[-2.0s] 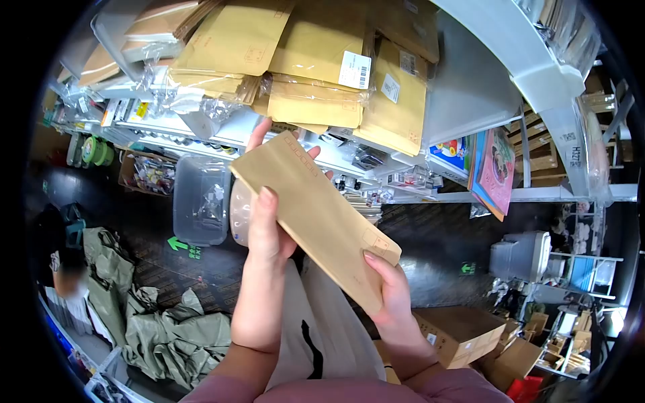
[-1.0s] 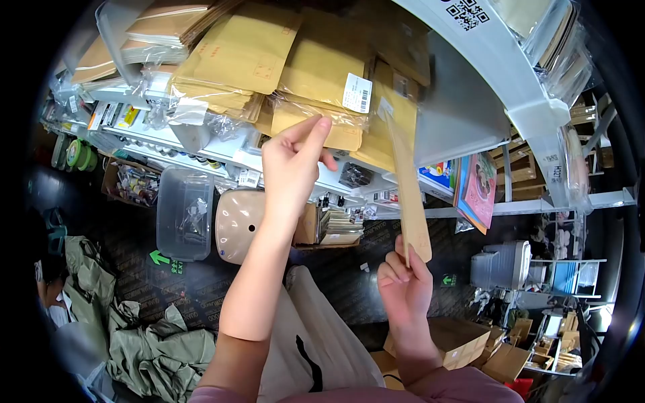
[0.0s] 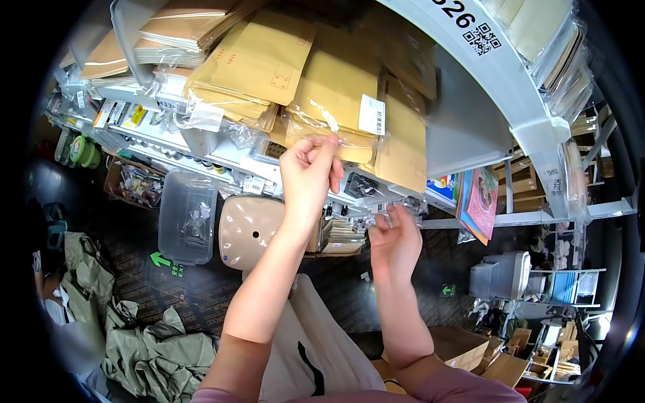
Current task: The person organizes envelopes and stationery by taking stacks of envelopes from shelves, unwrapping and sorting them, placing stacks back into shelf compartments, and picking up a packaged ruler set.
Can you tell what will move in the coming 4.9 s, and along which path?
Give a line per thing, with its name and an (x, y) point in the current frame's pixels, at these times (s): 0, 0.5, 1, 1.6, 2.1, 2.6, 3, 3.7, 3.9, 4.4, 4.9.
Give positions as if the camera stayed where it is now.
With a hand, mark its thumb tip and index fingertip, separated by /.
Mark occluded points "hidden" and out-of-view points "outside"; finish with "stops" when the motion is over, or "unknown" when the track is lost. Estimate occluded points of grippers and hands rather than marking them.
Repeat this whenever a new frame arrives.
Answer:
thin bunch of long kraft envelopes: (403, 143) (403, 143) (403, 143) (403, 143) (403, 143) (403, 143) (403, 143) (418, 143) (412, 144) (424, 139) (421, 160)
yellow envelopes in clear plastic bag with barcode label: (338, 93) (343, 136) (362, 156) (396, 188) (450, 193) (449, 200) (434, 232) (495, 240) (485, 239) (479, 246) (470, 247)
thick stack of loose yellow envelopes: (348, 153) (348, 153) (307, 129) (329, 116) (333, 105) (332, 97) stops
left hand: (333, 138)/(339, 147) (344, 226)/(345, 231) (306, 171)/(309, 158) (300, 150)/(306, 145) (320, 156)/(291, 152) (307, 146)/(302, 155) (311, 144)/(310, 151) (396, 180)/(417, 161) (391, 181)/(409, 165) (400, 143)/(401, 135) (390, 202)/(406, 181)
right hand: (398, 209)/(400, 205) (387, 178)/(374, 169) (399, 189)/(392, 177) (419, 225)/(410, 209) (434, 226)/(405, 203) (433, 236)/(409, 212) (432, 261)/(417, 247) (480, 272)/(481, 262) (475, 268)/(474, 264) (470, 271)/(468, 266) (465, 271)/(459, 263)

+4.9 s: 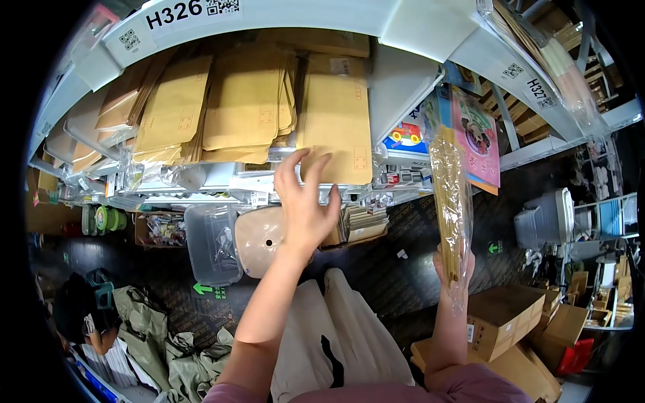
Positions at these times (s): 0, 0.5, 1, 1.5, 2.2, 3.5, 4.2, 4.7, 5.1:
thin bunch of long kraft envelopes: (336, 128) (334, 130) (342, 145) (246, 197) (172, 231) (294, 260) (342, 219) (342, 135) (342, 117)
yellow envelopes in clear plastic bag with barcode label: (451, 207) (447, 206) (445, 197) (389, 197) (251, 113) (246, 97) stops
left hand: (324, 184)/(324, 156) (308, 166)/(307, 165) (317, 185)/(323, 175) (230, 270)/(238, 256) (183, 299)/(189, 285) (213, 221)/(271, 172) (276, 153)/(312, 127) (309, 161)/(314, 156) (306, 148)/(308, 143)
right hand: (460, 235)/(450, 228) (455, 237)/(448, 233) (457, 239)/(444, 229) (419, 230)/(410, 212) (281, 120)/(280, 105) (317, 265)/(310, 230) (369, 268)/(373, 236) (360, 155)/(358, 142) (368, 165)/(371, 145)

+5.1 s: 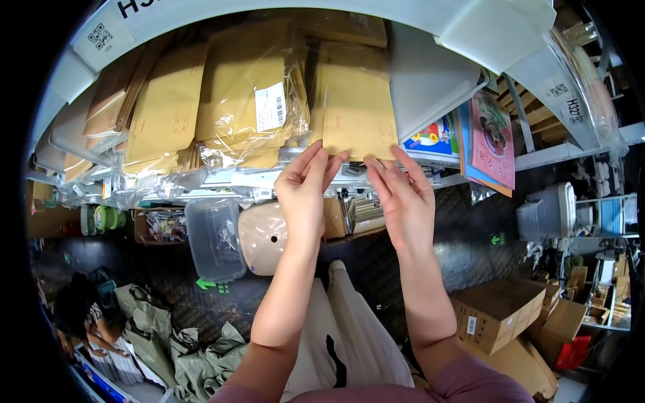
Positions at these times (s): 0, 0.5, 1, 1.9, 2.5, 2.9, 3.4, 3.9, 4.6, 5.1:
thin bunch of long kraft envelopes: (359, 113) (355, 90) (355, 90) (355, 90) (355, 90) (355, 90) (355, 90) (355, 90) (355, 90) hidden
yellow envelopes in clear plastic bag with barcode label: (250, 91) (250, 91) (261, 88) (371, 187) (360, 188) (356, 188) (355, 193) (353, 191) (345, 180) (340, 134)
thick stack of loose yellow envelopes: (258, 158) (258, 158) (258, 158) (258, 158) (256, 100) (265, 84) (268, 73) (261, 83) (262, 81) (268, 72)
left hand: (323, 151)/(323, 144) (229, 184)/(234, 182) (219, 178)/(225, 188) (232, 174)/(236, 161) (274, 164)/(269, 132) (301, 135)/(295, 93) (248, 73)/(229, 54) (275, 158)/(293, 106) (250, 119)/(271, 84) (248, 99)/(251, 70)
right hand: (392, 172)/(394, 148) (372, 180)/(382, 150) (331, 76)/(321, 77) (410, 233)/(402, 209) (394, 229)/(402, 198) (386, 231)/(390, 211) (389, 233)/(391, 217) (389, 230)/(389, 215) (387, 216)/(386, 202) (373, 162)/(377, 148)

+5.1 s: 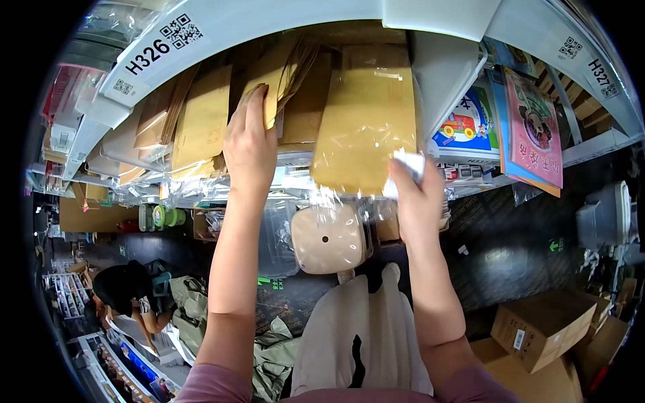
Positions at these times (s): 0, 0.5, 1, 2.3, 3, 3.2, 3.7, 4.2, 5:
yellow envelopes in clear plastic bag with barcode label: (368, 136) (384, 106) stops
thick stack of loose yellow envelopes: (282, 86) (272, 93) (269, 117) (322, 253) (320, 248) (317, 241) stops
left hand: (266, 112)/(263, 88) (264, 134)/(273, 99) (282, 212)/(258, 184) (303, 272)/(294, 248) (309, 250)/(299, 231) (310, 249)/(292, 226) (298, 242)/(293, 233) (293, 240)/(295, 237) (289, 242)/(296, 239)
right hand: (392, 162)/(397, 147) (324, 108)/(351, 90) (290, 95)/(305, 90) (345, 255)/(353, 230) (337, 246)/(339, 224) (332, 249)/(337, 224) (330, 243)/(339, 224) (336, 233)/(340, 229) (332, 243)/(342, 228)

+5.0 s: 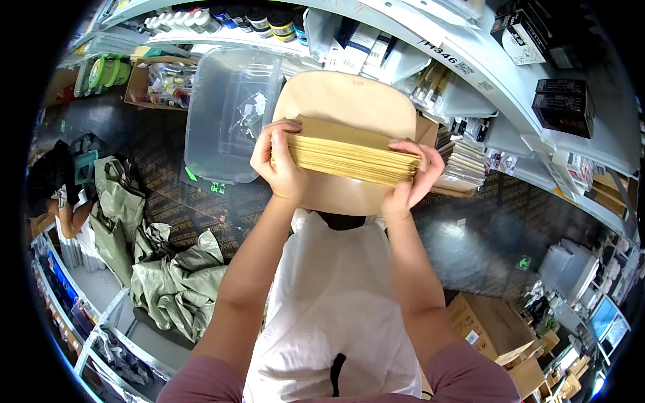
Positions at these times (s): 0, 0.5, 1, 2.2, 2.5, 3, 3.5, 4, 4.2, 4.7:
thick stack of loose yellow envelopes: (346, 153) (353, 144) (354, 138) (540, 328) hidden hidden hidden hidden hidden hidden
left hand: (276, 128)/(295, 126) (253, 137)/(305, 104) (312, 177)/(300, 81) outside/(402, 83) unknown
right hand: (396, 173)/(423, 148) (378, 159)/(399, 143) (373, 155)/(387, 135) (578, 324)/(579, 247) unknown

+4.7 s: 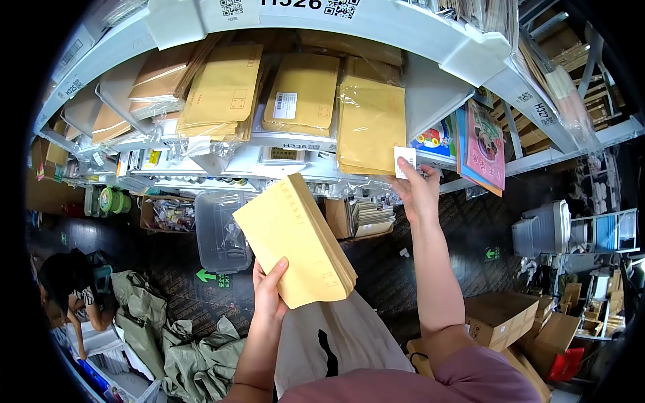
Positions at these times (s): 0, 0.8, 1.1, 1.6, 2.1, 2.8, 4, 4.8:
yellow envelopes in clear plastic bag with barcode label: (372, 131) (376, 140) (374, 145) (371, 125) (369, 126) (363, 132) (359, 236) (309, 228)
thick stack of loose yellow envelopes: (294, 242) (289, 251) (290, 252) (289, 254) (286, 255) (288, 253) (285, 234) (274, 229)
left hand: (284, 260)/(278, 245) (279, 267)/(270, 251) (282, 267)/(272, 251) (281, 269)/(271, 253) (277, 272)/(268, 256) (279, 270)/(270, 253) (283, 239)/(265, 230) (279, 228)/(274, 214)
right hand: (401, 160)/(417, 163) (400, 169)/(399, 170) (399, 174)/(396, 170) (398, 169)/(414, 158) (400, 148)/(406, 152) (387, 145)/(384, 141) (359, 255)/(367, 239) (316, 232)/(320, 209)

